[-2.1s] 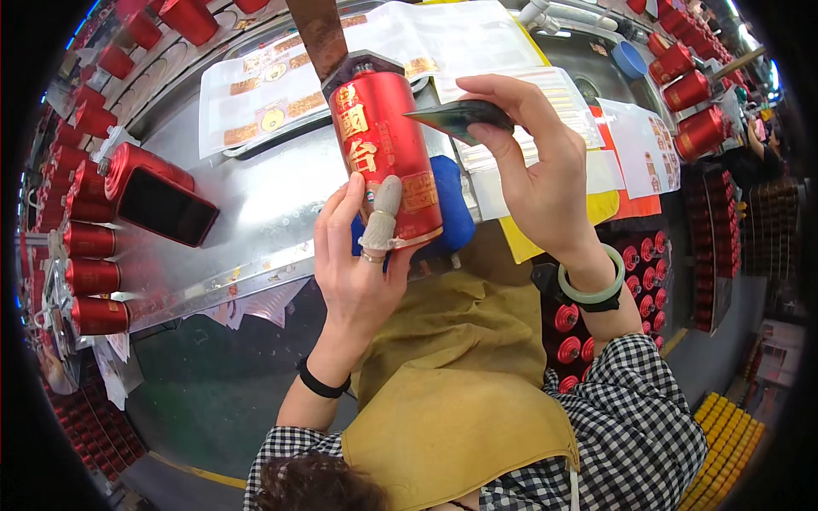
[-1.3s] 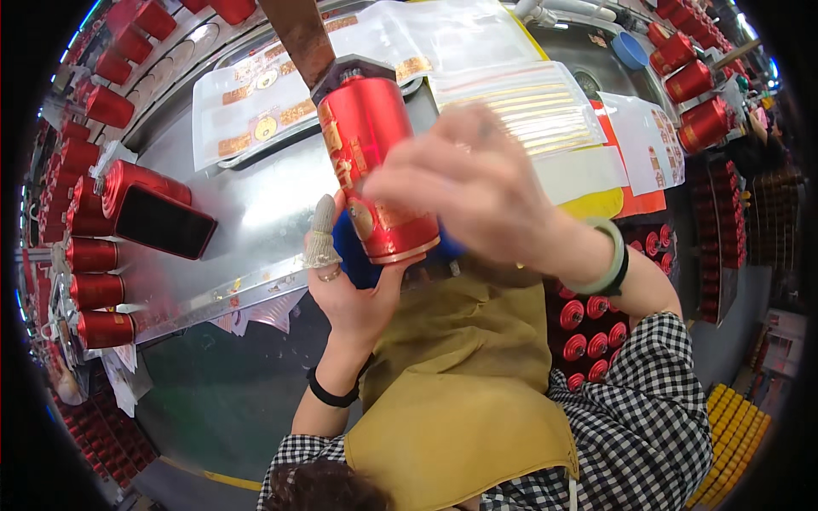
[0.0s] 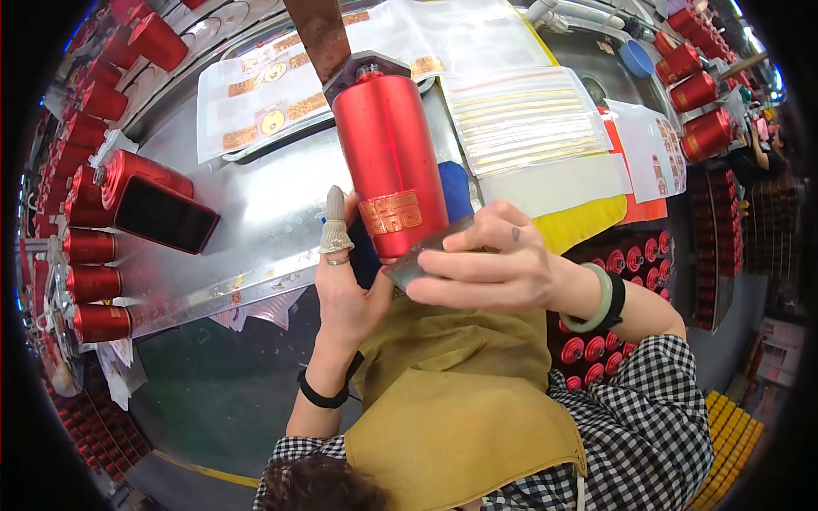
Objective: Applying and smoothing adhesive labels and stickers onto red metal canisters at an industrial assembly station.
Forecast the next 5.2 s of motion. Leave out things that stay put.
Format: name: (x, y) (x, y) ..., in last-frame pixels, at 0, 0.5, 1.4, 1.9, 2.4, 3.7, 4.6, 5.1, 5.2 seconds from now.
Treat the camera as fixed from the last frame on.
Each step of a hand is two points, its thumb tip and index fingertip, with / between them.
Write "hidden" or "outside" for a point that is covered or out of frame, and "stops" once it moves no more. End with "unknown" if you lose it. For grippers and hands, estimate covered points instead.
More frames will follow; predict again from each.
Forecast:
red metal canister: (390, 164) (387, 164) (391, 161) (390, 165) (390, 158) (375, 154) (389, 168) stops
dark green scraper: (424, 255) (480, 166) (390, 290) (403, 148) hidden hidden hidden (416, 273) (414, 210)
left hand: (406, 259)/(340, 192) (417, 250)/(411, 205) (420, 241)/(355, 182) (423, 243)/(352, 184) (414, 240)/(348, 180) (402, 223)/(337, 195) (422, 246)/(375, 207) (406, 245)/(355, 201) (402, 246)/(356, 205)
right hand: (447, 278)/(422, 283) (491, 173)/(485, 150) (423, 280)/(398, 274) (439, 166)/(421, 146) (430, 262)/(396, 261) (334, 429)/(247, 393) outside (458, 258)/(427, 255) (444, 210)/(414, 193)

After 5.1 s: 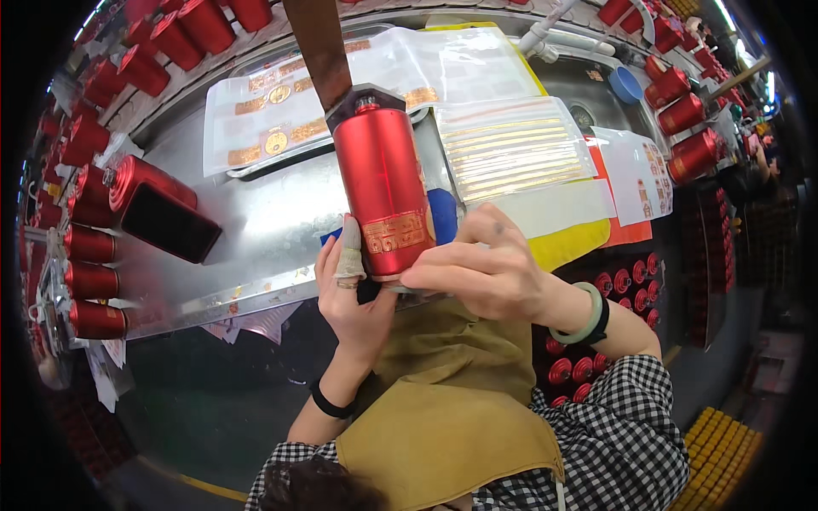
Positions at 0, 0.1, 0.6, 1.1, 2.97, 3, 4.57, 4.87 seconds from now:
dark green scraper: (406, 290) (406, 233) (374, 190) (474, 150) (391, 264) (393, 262) (488, 176) hidden
left hand: (398, 265)/(352, 223) (394, 267)/(354, 226) (400, 261)/(338, 216) (392, 267)/(365, 234) (394, 272)/(355, 233) (399, 273)/(350, 229) unknown
right hand: (445, 277)/(416, 274) (434, 234)/(406, 218) (407, 213)/(399, 198) (475, 155)/(476, 131) (433, 271)/(411, 264) (424, 286)/(398, 283) (483, 185)/(487, 160) (410, 221)/(389, 218)

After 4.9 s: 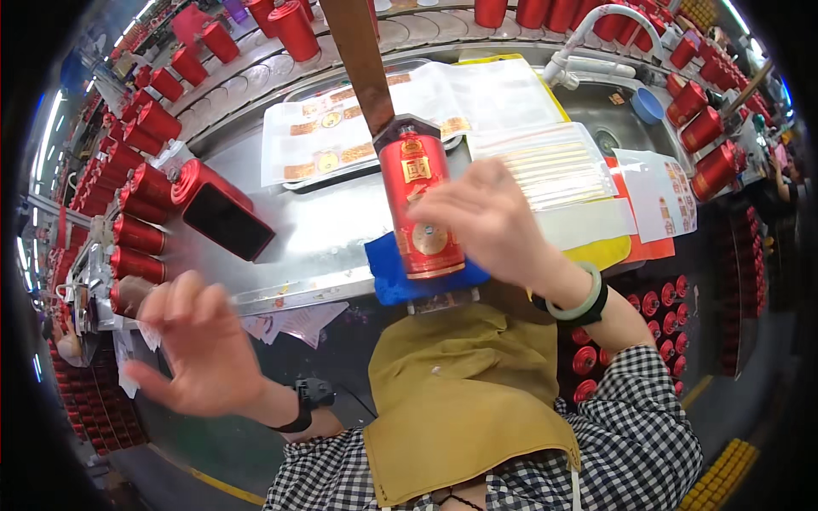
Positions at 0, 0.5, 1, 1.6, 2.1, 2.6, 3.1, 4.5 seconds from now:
dark green scraper: hidden hidden hidden hidden (416, 262) (438, 221) (443, 178) (471, 151)
left hand: (130, 371)/(131, 288) (454, 287)/(381, 204) (436, 271)/(389, 206) (436, 266)/(385, 205) (431, 271)/(387, 211) (425, 272)/(393, 209) (431, 269)/(384, 206) (440, 270)/(395, 217)
right hand: (447, 224)/(429, 218) (436, 222)/(417, 218) (451, 212)/(428, 205) (450, 250)/(435, 242) (452, 267)/(438, 265) (467, 248)/(448, 240) (464, 204)/(454, 190) (468, 162)/(465, 144)

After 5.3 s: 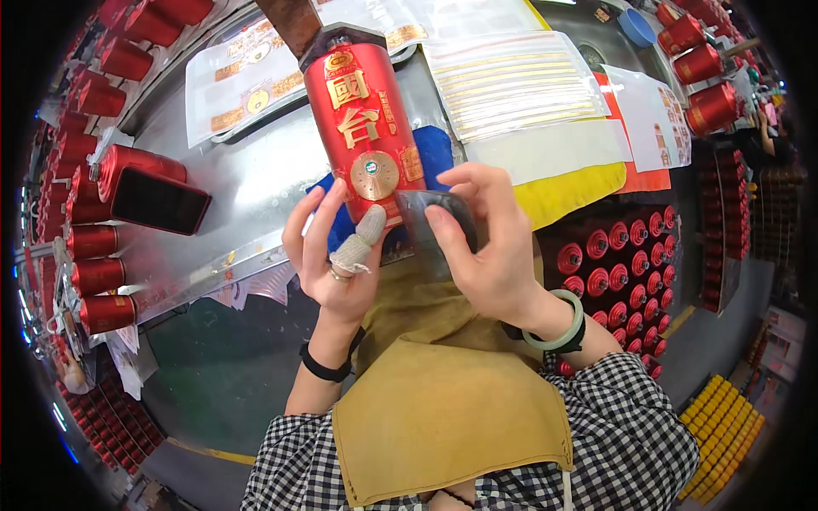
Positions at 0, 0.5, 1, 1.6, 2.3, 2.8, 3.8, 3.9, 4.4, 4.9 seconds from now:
red metal canister: (363, 130) (365, 134) (367, 131) (364, 135) (365, 133) (369, 134) (359, 137) (357, 139) (358, 140) (352, 158)
dark green scraper: (437, 233) (480, 206) (470, 172) (373, 147) (407, 160) (374, 176) (522, 145) (526, 156) (486, 63) hidden
left hand: (375, 220)/(362, 200) (390, 216)/(357, 182) (393, 215)/(359, 158) (378, 219)/(333, 173) (395, 218)/(338, 166) (387, 208)/(324, 157) (389, 214)/(320, 146) (387, 216)/(318, 148) (383, 223)/(319, 152) (367, 237)/(314, 167)
right hand: (434, 214)/(439, 190) (480, 182)/(479, 166) (475, 167)/(466, 138) (422, 163)/(401, 159) (438, 166)/(416, 158) (414, 191)/(394, 184) (484, 151)/(498, 129) (492, 158)/(510, 145) (493, 64)/(477, 52) (597, 51)/(596, 46)

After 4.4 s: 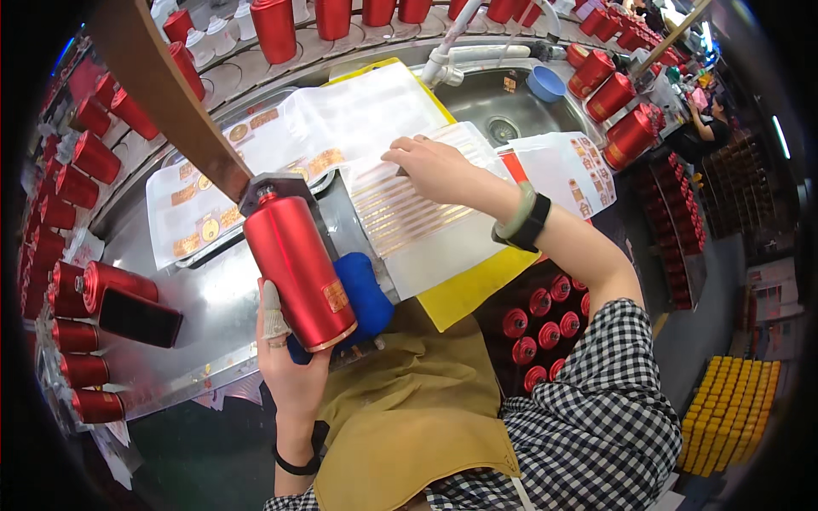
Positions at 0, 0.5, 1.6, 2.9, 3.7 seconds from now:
dark green scraper: (403, 170) hidden (437, 184) hidden (338, 214)
gold square-seal sticker: (509, 84) (508, 84) (364, 216) (252, 258) (268, 258)
left hand: (332, 334)/(269, 283) (320, 347)/(267, 296) (352, 326)/(280, 279) (284, 253)/(260, 222) (311, 273)/(264, 231)
right hand: (408, 170)/(394, 161) (511, 119)/(511, 114) (406, 193)/(392, 177) (330, 281)/(293, 266) (286, 240)/(310, 194)

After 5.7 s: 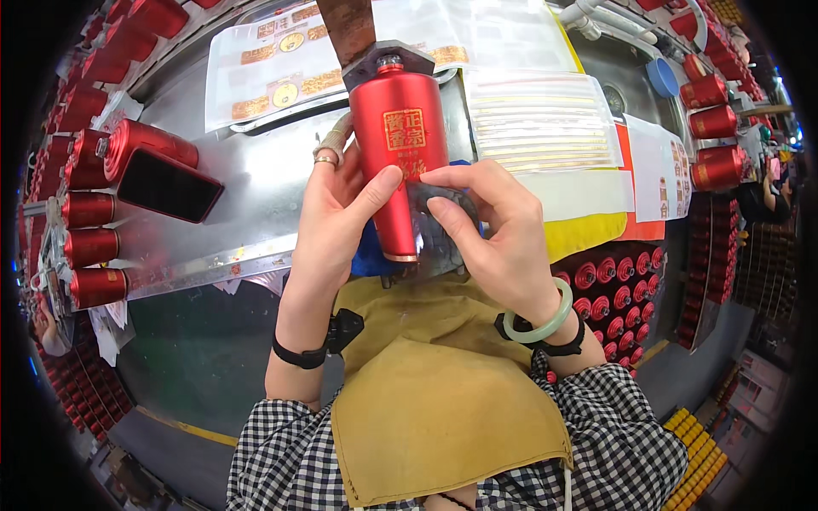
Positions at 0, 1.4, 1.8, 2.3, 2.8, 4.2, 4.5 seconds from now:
dark green scraper: (441, 227) (474, 117) (469, 122) (471, 120) (471, 123) (474, 98) hidden
right hand: (436, 207)/(432, 182) (422, 111)/(432, 122) (406, 130)/(432, 125) (410, 134)/(436, 125) (410, 137)/(437, 124) (469, 92)/(460, 65) (393, 71)/(359, 47)

